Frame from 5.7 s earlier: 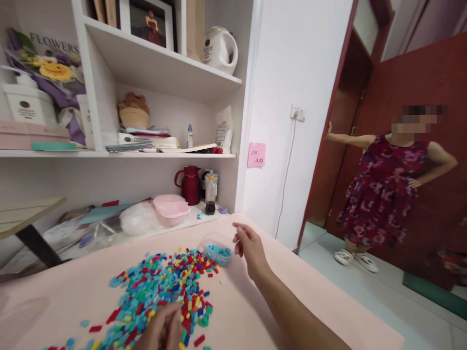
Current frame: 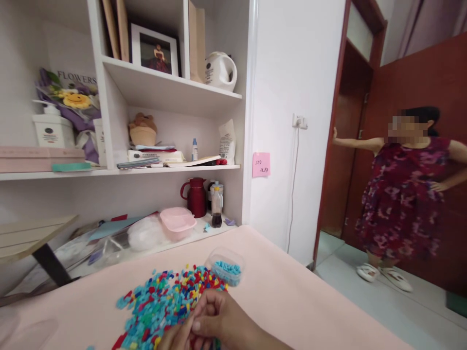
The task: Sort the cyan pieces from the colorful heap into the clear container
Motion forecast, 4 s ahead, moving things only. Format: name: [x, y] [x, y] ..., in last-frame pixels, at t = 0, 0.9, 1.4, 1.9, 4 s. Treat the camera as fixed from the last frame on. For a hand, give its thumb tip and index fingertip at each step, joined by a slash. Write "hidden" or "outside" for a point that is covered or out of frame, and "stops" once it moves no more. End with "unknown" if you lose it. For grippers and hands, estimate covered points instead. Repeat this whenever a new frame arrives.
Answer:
right hand: [189, 333]/[194, 318] [239, 251]/[236, 250] [200, 315]/[188, 314] [200, 323]/[193, 316] [183, 348]/[185, 346]

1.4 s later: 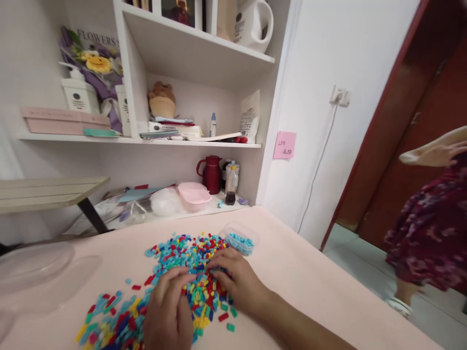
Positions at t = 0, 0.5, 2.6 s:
left hand: [180, 294]/[194, 280] [191, 293]/[205, 283] [206, 284]/[202, 291]
right hand: [217, 272]/[206, 269] [215, 278]/[209, 272] [203, 293]/[204, 292]

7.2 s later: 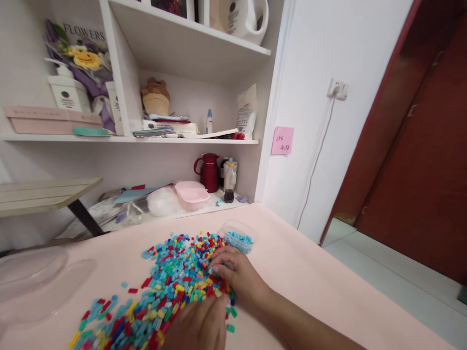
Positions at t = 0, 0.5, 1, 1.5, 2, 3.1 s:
left hand: [215, 314]/[224, 299] [204, 293]/[202, 274] [199, 290]/[198, 276] [197, 288]/[199, 280] [201, 288]/[202, 281] [208, 288]/[207, 292]
right hand: [212, 268]/[211, 273] [207, 278]/[208, 282] [203, 289]/[202, 287] [208, 281]/[204, 279] [211, 282]/[206, 283] [212, 288]/[202, 285]

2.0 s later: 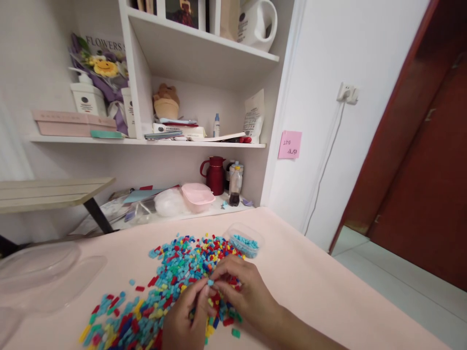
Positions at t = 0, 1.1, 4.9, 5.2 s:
left hand: [207, 289]/[208, 283] [214, 289]/[213, 294] unknown
right hand: [217, 284]/[213, 284] [218, 289]/[208, 286] [231, 261]/[222, 261] [230, 271]/[222, 273]

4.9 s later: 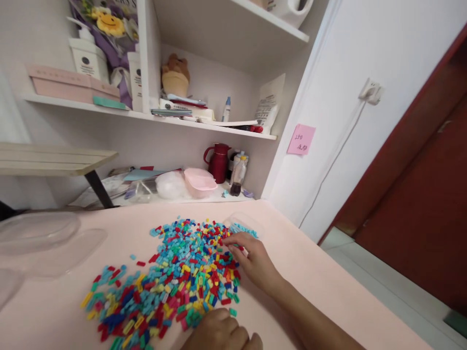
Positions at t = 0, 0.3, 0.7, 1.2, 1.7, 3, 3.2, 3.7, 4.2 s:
small cyan plastic piece: hidden hidden hidden hidden hidden hidden hidden [223, 261] [228, 251]
right hand: [233, 246]/[224, 245] [230, 256]/[222, 256] [225, 278]/[223, 273] [226, 277]/[219, 269] [225, 277]/[220, 267] [223, 274]/[219, 269] [228, 271]/[219, 269] [227, 263]/[223, 260] [230, 251]/[230, 248]

